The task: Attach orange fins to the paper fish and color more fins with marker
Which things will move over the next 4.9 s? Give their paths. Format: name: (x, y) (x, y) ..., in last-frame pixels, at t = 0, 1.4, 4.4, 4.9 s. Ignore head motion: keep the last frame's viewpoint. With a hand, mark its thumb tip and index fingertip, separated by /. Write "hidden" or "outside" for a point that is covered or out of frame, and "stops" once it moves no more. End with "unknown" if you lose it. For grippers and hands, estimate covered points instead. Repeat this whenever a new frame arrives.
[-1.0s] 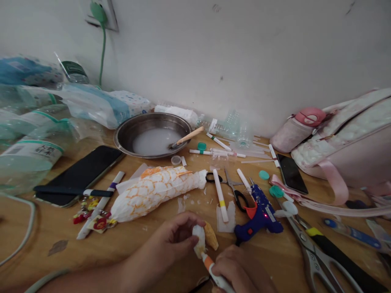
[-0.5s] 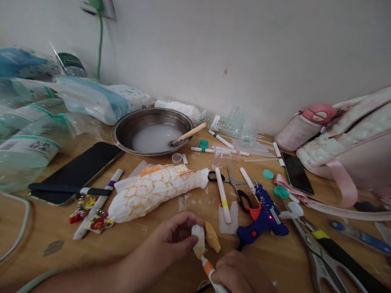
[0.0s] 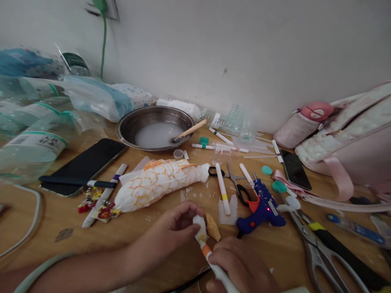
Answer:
white marker with orange band: (220, 273) (229, 273) hidden hidden
left hand: (204, 229)/(202, 218) (205, 230)/(201, 218) (201, 236)/(203, 237) (201, 232)/(203, 238)
right hand: (215, 287)/(214, 269) (224, 286)/(217, 263) unknown

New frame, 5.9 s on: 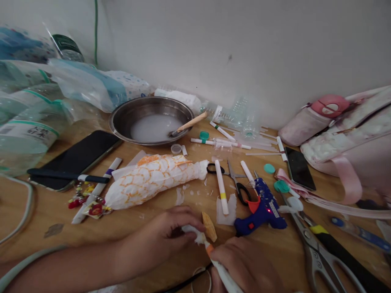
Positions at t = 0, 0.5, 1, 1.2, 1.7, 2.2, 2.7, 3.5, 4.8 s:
white marker with orange band: (224, 274) (221, 271) (224, 274) (228, 274) (232, 271) (235, 269) (239, 267) (232, 271) (234, 274)
left hand: (197, 234)/(208, 236) (196, 234)/(207, 237) (196, 233)/(206, 235) (196, 233)/(207, 235) (196, 234)/(206, 238) (195, 234)/(207, 236) (196, 234)/(207, 236) (195, 231)/(205, 231) (194, 231)/(204, 228)
right hand: (223, 259)/(214, 262) (221, 257)/(212, 259) (220, 258)/(212, 259) (220, 258)/(212, 256) (219, 255)/(212, 253) (220, 252)/(213, 248) (221, 249)/(214, 247) (217, 252)/(209, 252) (217, 254)/(210, 254)

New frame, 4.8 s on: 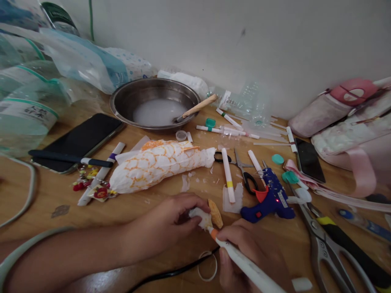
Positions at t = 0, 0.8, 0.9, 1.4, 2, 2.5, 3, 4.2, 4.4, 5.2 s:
white marker with orange band: (243, 262) (233, 264) (234, 263) (230, 264) (232, 261) (230, 260) (235, 261) (239, 259) (241, 257) (230, 254)
left hand: (200, 219)/(210, 216) (201, 217)/(216, 220) (201, 216)/(217, 219) (201, 215)/(218, 220) (204, 216)/(219, 221) (202, 216)/(218, 220) (203, 217)/(218, 221) (201, 216)/(216, 219) (202, 217)/(217, 220) (200, 215)/(216, 212)
right hand: (225, 242)/(218, 242) (221, 245)/(214, 244) (222, 244)/(214, 246) (222, 245)/(212, 245) (221, 242)/(212, 239) (220, 239)/(211, 237) (220, 240)/(212, 238) (227, 241)/(220, 240) (227, 239)/(218, 236) (222, 236)/(212, 231)

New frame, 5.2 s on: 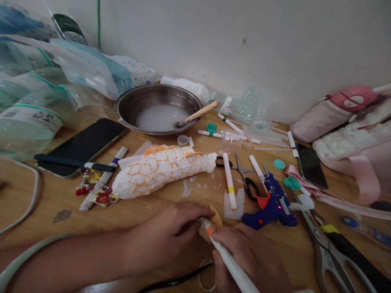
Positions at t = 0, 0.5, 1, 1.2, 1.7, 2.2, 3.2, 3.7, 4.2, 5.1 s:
small white paper fin, partly colored orange: (205, 229) (206, 231) (207, 232) (206, 231) (206, 231) (206, 230) (207, 231) (208, 229) (212, 233) (211, 231)
white marker with orange band: (232, 264) (236, 263) (240, 263) (237, 263) (236, 265) (236, 266) (241, 264) (268, 245) (262, 246) (251, 249)
left hand: (202, 222)/(218, 219) (202, 222)/(216, 220) (202, 223)/(216, 221) (201, 222)/(216, 223) (201, 223)/(217, 221) (201, 223)/(216, 222) (203, 223)/(217, 225) (196, 219)/(210, 226) (200, 228)/(214, 226) (209, 228)/(203, 230)
right hand: (224, 244)/(213, 239) (225, 243)/(216, 239) (227, 242)/(220, 241) (227, 244)/(219, 242) (226, 247)/(220, 247) (227, 248)/(219, 248) (228, 246)/(221, 246) (245, 228)/(237, 221) unknown

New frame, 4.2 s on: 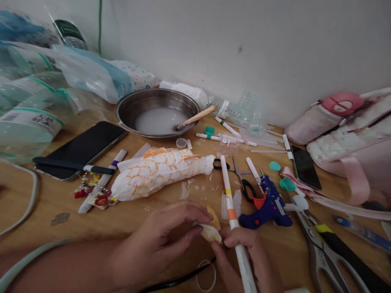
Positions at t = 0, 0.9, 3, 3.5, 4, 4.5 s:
white marker with orange band: (257, 245) (247, 248) hidden (236, 271) (232, 272) (232, 272)
left hand: (198, 228)/(211, 226) (207, 229)/(201, 231) (212, 229)/(203, 242) (211, 230)/(208, 242) (212, 231)/(208, 243) (213, 233)/(209, 246)

